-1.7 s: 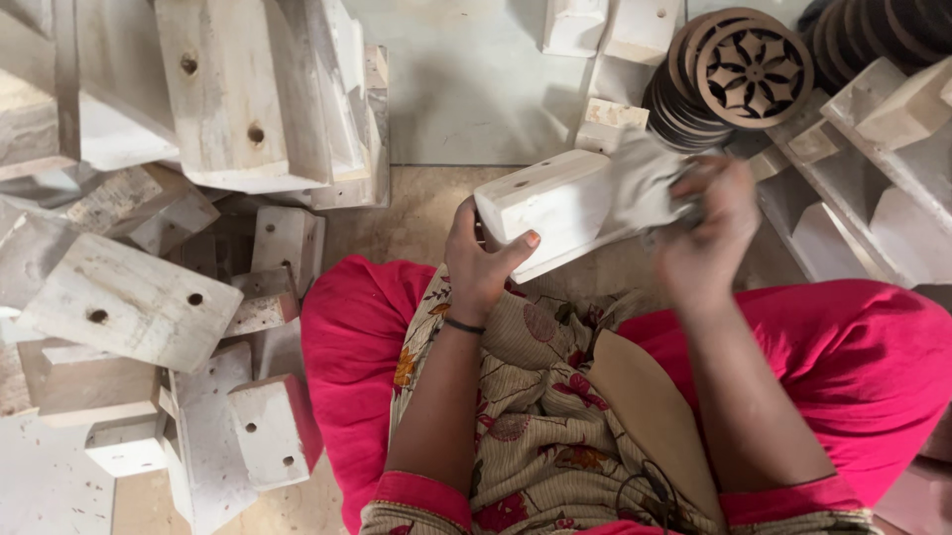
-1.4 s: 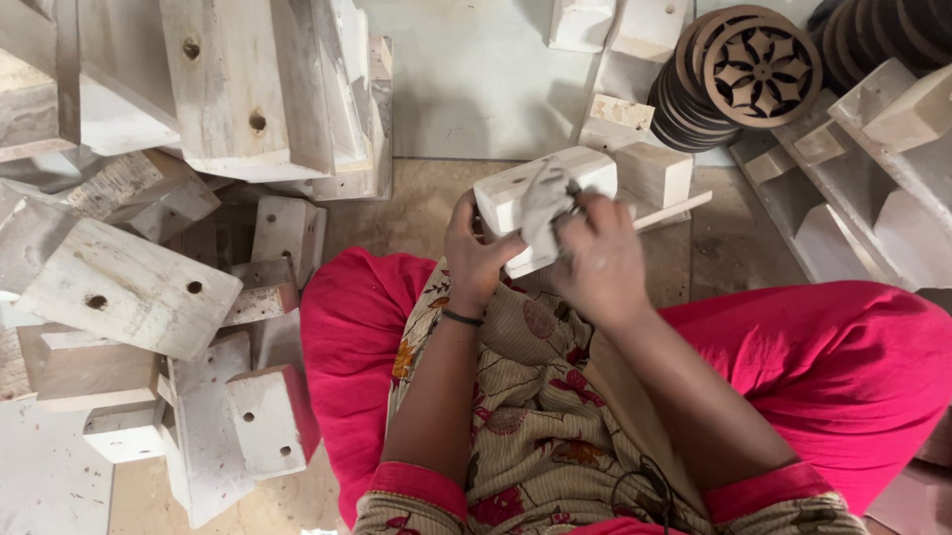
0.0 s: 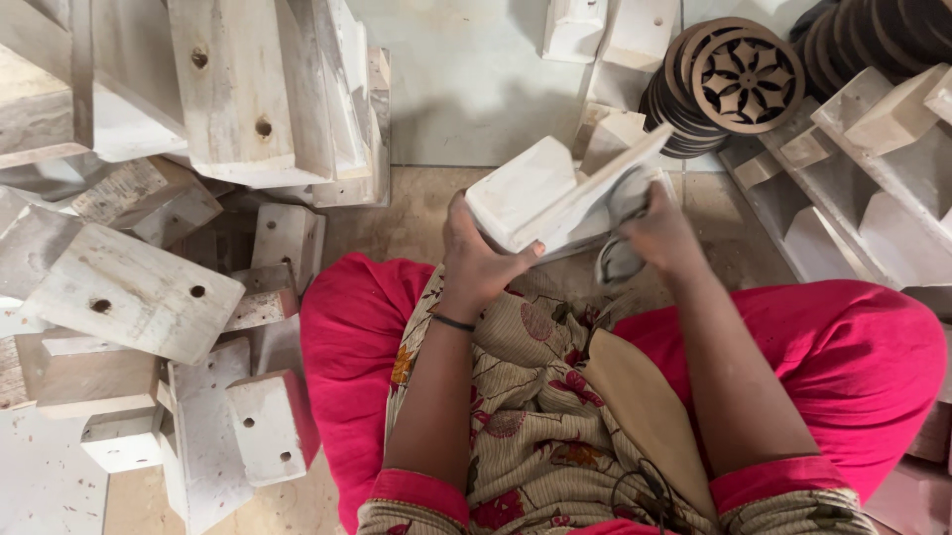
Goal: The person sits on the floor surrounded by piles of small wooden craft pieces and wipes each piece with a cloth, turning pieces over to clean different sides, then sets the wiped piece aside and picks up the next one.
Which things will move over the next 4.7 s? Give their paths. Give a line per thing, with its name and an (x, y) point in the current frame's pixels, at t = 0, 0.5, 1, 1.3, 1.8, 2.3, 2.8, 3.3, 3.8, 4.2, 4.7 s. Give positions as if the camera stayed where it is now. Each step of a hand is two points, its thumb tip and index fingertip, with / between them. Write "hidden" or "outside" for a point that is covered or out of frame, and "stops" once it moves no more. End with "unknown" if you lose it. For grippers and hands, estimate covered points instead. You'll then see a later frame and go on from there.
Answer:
whitewashed wooden bracket with two blocks: (562, 190) (511, 178) (560, 176) (577, 192) (581, 203) (572, 200) (590, 201) (600, 215) stops
crumpled grey wiping cloth: (625, 226) (580, 212) (625, 226) (672, 218) (593, 201) (566, 196) (528, 217) (544, 218) (544, 222) (554, 211) (558, 208)
left hand: (539, 246)/(481, 190) (467, 198)/(430, 189) (487, 189)/(465, 182) (523, 204)/(470, 177) (554, 270)/(500, 170) (528, 245)/(479, 189) (531, 239)/(490, 180) (534, 253)/(505, 181) (533, 258)/(504, 179) (534, 257)/(501, 181) (540, 270)/(514, 190)
right hand: (615, 227)/(633, 190) (559, 224)/(579, 182) (604, 216)/(629, 173) (671, 218)/(688, 184) (581, 227)/(608, 169) (576, 225)/(587, 185) (542, 248)/(544, 211) (549, 265)/(521, 235) (554, 261)/(540, 211) (568, 235)/(554, 191) (561, 246)/(546, 215)

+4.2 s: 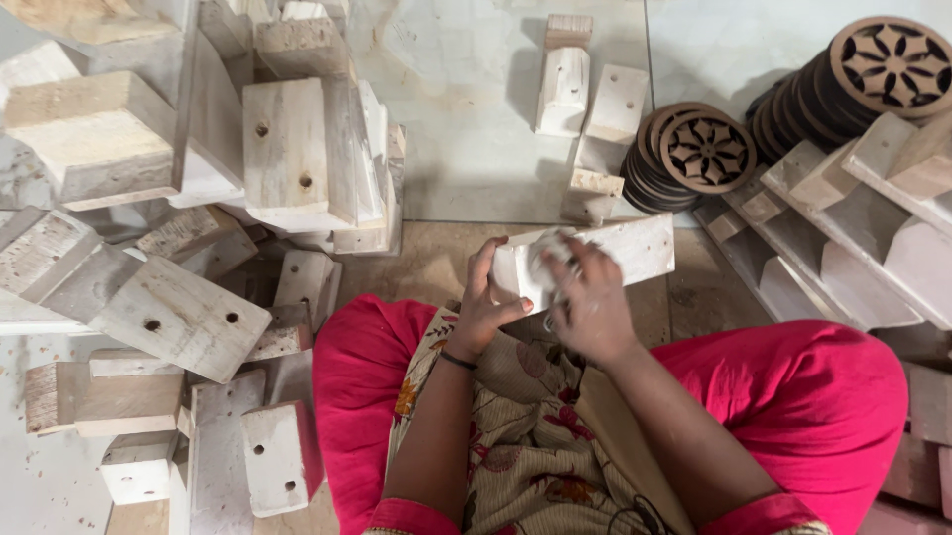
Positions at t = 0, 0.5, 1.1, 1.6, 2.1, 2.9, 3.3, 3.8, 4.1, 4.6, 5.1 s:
crumpled grey wiping cloth: (547, 262) (551, 259) (581, 244) (638, 243) (630, 245) (645, 233) (536, 264) (538, 263) (592, 273) (520, 278) (587, 225)
left hand: (530, 304)/(500, 236) (536, 316)/(511, 244) (554, 326)/(514, 238) (551, 311)/(506, 237) (542, 313)/(503, 236) (544, 325)/(514, 243) (530, 320)/(503, 244) (539, 318)/(504, 239) (534, 319)/(507, 240) (536, 317)/(500, 240) (542, 326)/(516, 245)
right hand: (561, 284)/(546, 244) (554, 293)/(540, 264) (578, 275)/(563, 238) (631, 242)/(631, 201) (639, 230)/(639, 199) (642, 239)/(636, 202) (552, 302)/(526, 262) (557, 305)/(532, 267) (602, 307)/(584, 278) (535, 309)/(502, 296) (596, 273)/(573, 226)

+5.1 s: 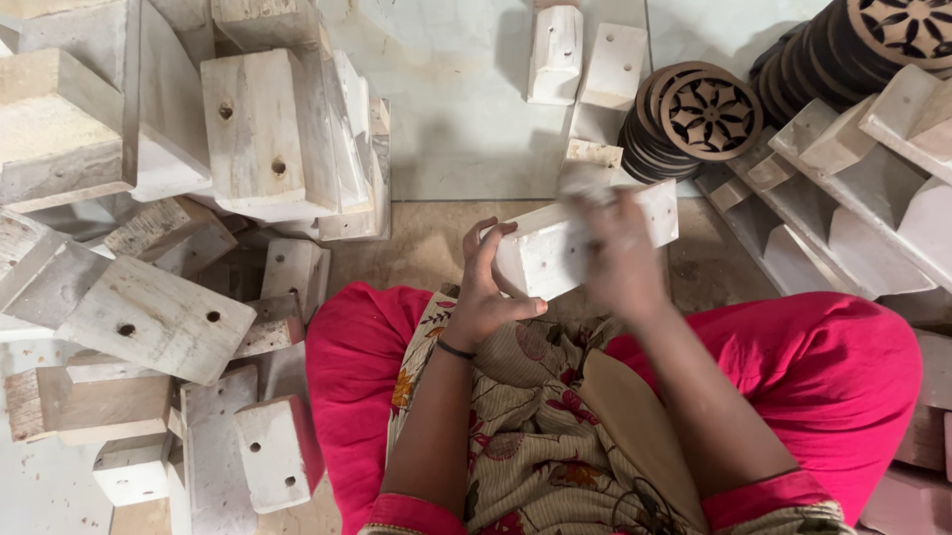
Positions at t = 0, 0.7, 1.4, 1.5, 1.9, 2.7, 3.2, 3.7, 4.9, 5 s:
whitewashed wooden bracket with two blocks: (588, 238) (579, 215) (563, 203) (558, 204) (521, 205) (557, 239) (568, 247) stops
crumpled grey wiping cloth: (586, 201) (536, 237) (525, 246) (562, 228) (747, 183) (601, 216) (596, 217) (614, 200) (590, 203) (531, 244)
left hand: (542, 307)/(513, 225) (540, 286)/(489, 216) (543, 284)/(494, 226) (541, 277)/(489, 229) (434, 249)/(440, 231) (490, 248)/(489, 243) (508, 262)/(495, 241) (504, 254)/(494, 240) (499, 259)/(492, 237) (501, 262)/(493, 236)
right hand: (597, 251)/(572, 202) (565, 276)/(537, 230) (557, 276)/(526, 239) (578, 260)/(553, 217) (736, 195)/(776, 158) (618, 249)/(599, 218) (623, 237)/(598, 209) (611, 239)/(616, 198) (615, 244)/(593, 214) (566, 276)/(537, 256)

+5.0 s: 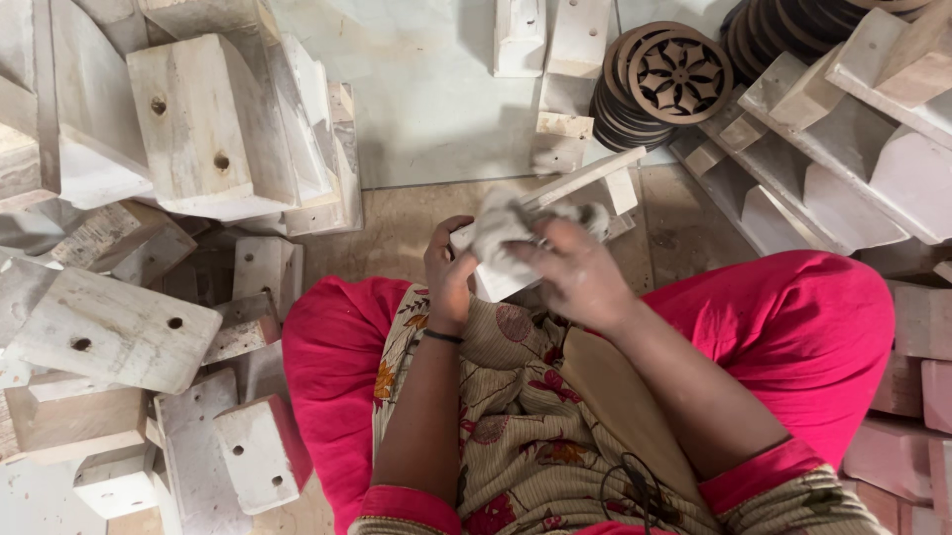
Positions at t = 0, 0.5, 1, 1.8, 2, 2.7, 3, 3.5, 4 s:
whitewashed wooden bracket with two blocks: (547, 220) (550, 221) (555, 225) (549, 219) (557, 222) (561, 222) (564, 224) stops
crumpled grey wiping cloth: (509, 226) (547, 196) (637, 174) (513, 225) (510, 231) (512, 229) (643, 199) (524, 224) (665, 166)
left hand: (481, 246)/(471, 220) (485, 249)/(474, 220) (490, 255)/(477, 220) (492, 244)/(479, 218) (493, 254)/(481, 219) (493, 263)/(485, 217) (502, 260)/(488, 216) (501, 266)/(489, 217) (506, 269)/(497, 220)
right hand: (547, 257)/(515, 238) (578, 243)/(539, 215) (646, 196)/(632, 168) (547, 265)/(524, 230) (533, 269)/(519, 240) (544, 266)/(514, 236) (649, 193)/(649, 156) (550, 247)/(536, 220) (647, 194)/(689, 169)

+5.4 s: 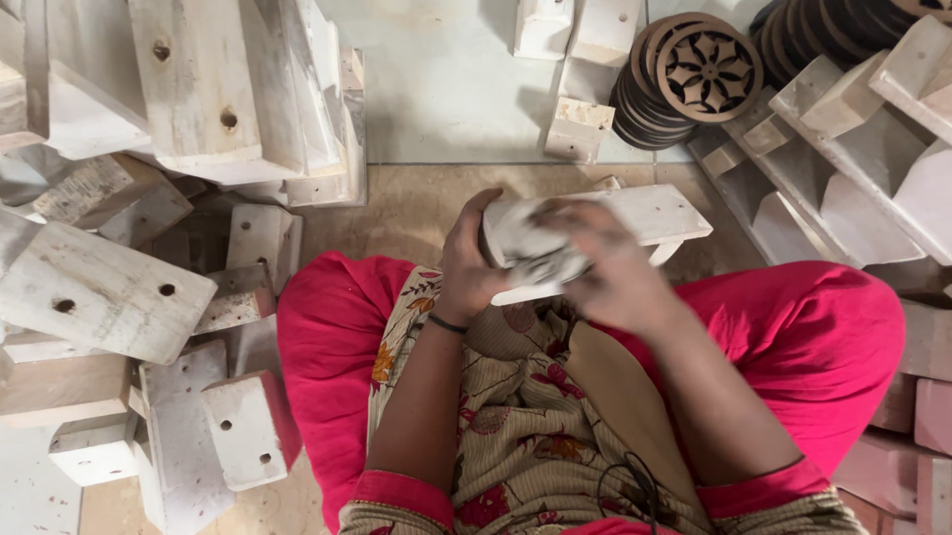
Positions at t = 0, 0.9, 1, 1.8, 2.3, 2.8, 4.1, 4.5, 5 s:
whitewashed wooden bracket with two blocks: (592, 238) (585, 242) (580, 239) (578, 231) (569, 217) (562, 208) (553, 208) stops
crumpled grey wiping cloth: (533, 242) (574, 202) (636, 191) (681, 218) (599, 204) (521, 222) (661, 173) (548, 205) (607, 158)
left hand: (532, 270)/(500, 195) (529, 276)/(486, 188) (526, 268)/(490, 187) (521, 252)/(481, 187) (505, 236)/(480, 199) (500, 230)/(477, 199) (503, 247)/(465, 193) (516, 248)/(470, 201) (505, 239)/(472, 196)
right hand: (569, 276)/(543, 223) (557, 222)/(564, 203) (612, 196)/(625, 178) (686, 228)/(683, 197) (613, 252)/(603, 228) (543, 271)/(526, 224) (657, 186)/(673, 136) (550, 268)/(543, 221) (613, 184)/(624, 153)

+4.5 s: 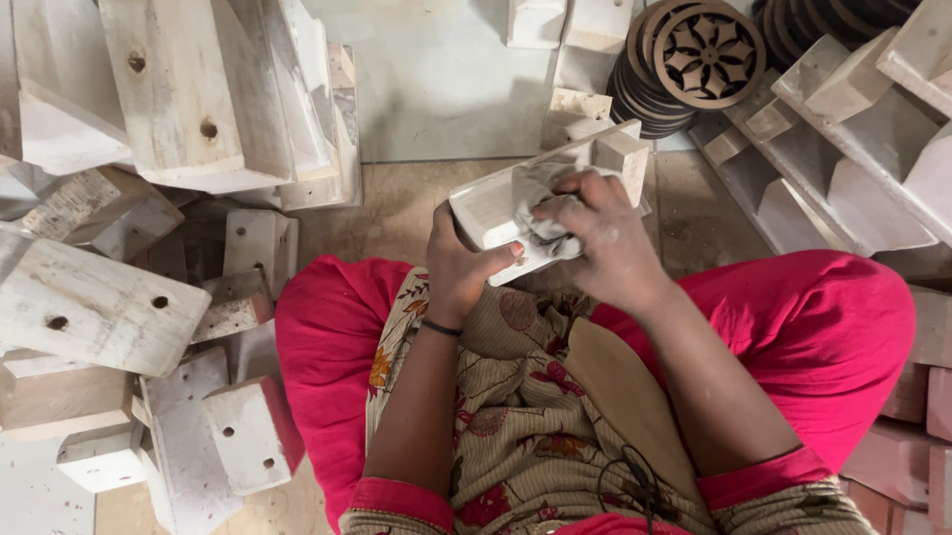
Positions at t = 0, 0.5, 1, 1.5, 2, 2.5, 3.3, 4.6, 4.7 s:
whitewashed wooden bracket with two blocks: (549, 205) (547, 205) (540, 184) (544, 191) (536, 198) (539, 198) (554, 202) (572, 206) (568, 192)
crumpled grey wiping cloth: (547, 201) (608, 150) (605, 162) (679, 122) (645, 203) (617, 155) (561, 189) (629, 167) (653, 138)
left hand: (517, 245)/(469, 198) (505, 237)/(470, 193) (494, 212)/(468, 193) (494, 220)/(478, 188) (481, 229)/(464, 190) (494, 230)/(463, 185) (516, 251)/(475, 182) (530, 267)/(485, 184) (533, 258)/(483, 188)
right hand: (551, 265)/(543, 218) (615, 176)/(626, 144) (598, 204)/(585, 190) (689, 154)/(693, 107) (646, 197)/(639, 175) (610, 185)/(626, 152) (578, 231)/(576, 182) (666, 164)/(647, 139) (665, 165)/(672, 127)

